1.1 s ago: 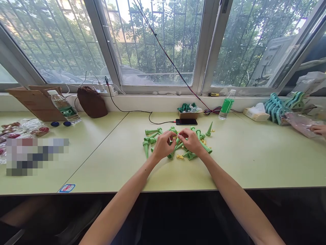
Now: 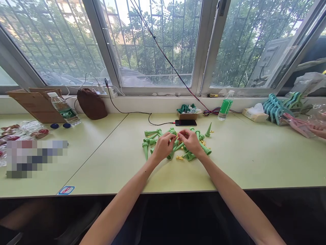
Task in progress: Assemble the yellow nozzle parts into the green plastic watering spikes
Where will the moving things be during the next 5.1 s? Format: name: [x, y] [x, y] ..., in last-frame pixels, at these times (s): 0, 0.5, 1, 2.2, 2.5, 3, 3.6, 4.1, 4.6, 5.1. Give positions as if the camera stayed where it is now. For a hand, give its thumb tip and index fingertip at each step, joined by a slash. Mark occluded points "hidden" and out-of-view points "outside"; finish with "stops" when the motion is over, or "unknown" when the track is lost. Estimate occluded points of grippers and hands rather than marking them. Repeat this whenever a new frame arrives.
left hand: [175, 138]/[177, 139] [174, 137]/[175, 138] [176, 141]/[171, 137] stops

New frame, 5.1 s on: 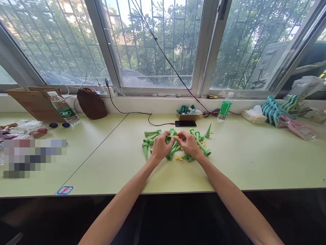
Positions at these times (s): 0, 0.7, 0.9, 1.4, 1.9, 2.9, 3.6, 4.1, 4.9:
right hand: [175, 137]/[176, 138] [176, 138]/[177, 135] [177, 137]/[177, 137] [178, 135]/[181, 143] [175, 137]/[177, 138] [176, 135]/[179, 143] [176, 135]/[179, 142] [175, 137]/[177, 140] [176, 136]/[179, 143]

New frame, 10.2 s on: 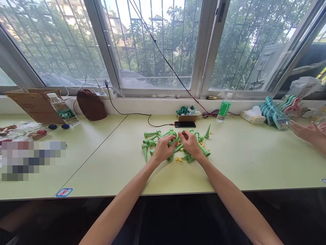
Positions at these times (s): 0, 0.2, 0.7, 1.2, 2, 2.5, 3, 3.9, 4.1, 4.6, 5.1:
green plastic watering spike: hidden hidden hidden hidden hidden hidden hidden [172, 130] [163, 133] [164, 134] [171, 137]
left hand: [177, 142]/[177, 140] [177, 140]/[176, 139] [176, 140]/[176, 141] [175, 140]/[175, 142] [175, 141]/[175, 143] [175, 141]/[175, 143] [175, 142]/[175, 144] [169, 135]/[165, 129] [163, 133]/[161, 130] [168, 134]/[164, 133] [176, 144]/[173, 138]
right hand: [178, 133]/[180, 138] [184, 130]/[185, 135] [211, 125]/[208, 128] [208, 129]/[207, 131] [194, 131]/[193, 131] [195, 136]/[194, 137] [194, 136]/[195, 137] [179, 134]/[179, 136] [172, 137]/[173, 139] [183, 130]/[184, 134] [186, 136]/[185, 137]

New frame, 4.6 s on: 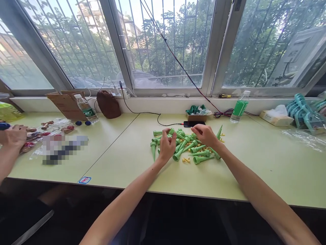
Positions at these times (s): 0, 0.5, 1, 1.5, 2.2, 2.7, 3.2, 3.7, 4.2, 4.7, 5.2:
green plastic watering spike: [172, 133] [179, 136] [179, 131] [171, 134] [184, 139] stops
left hand: [176, 133]/[172, 132] [184, 143]/[181, 138] [183, 139]/[181, 132] [178, 133]/[175, 131] [187, 142]/[185, 138] [189, 142]/[187, 139] [189, 142]/[188, 139] [189, 143]/[188, 139] [189, 143]/[188, 139] [190, 143]/[188, 139] [189, 140]/[187, 138]
right hand: [191, 129]/[192, 133] [195, 135]/[194, 136] [195, 137]/[193, 139] [196, 137]/[195, 140] [199, 142]/[195, 141] [199, 143]/[195, 142] [199, 143]/[195, 142] [198, 141]/[195, 143] [198, 142]/[196, 144] [198, 143]/[197, 145] [197, 141]/[196, 142]

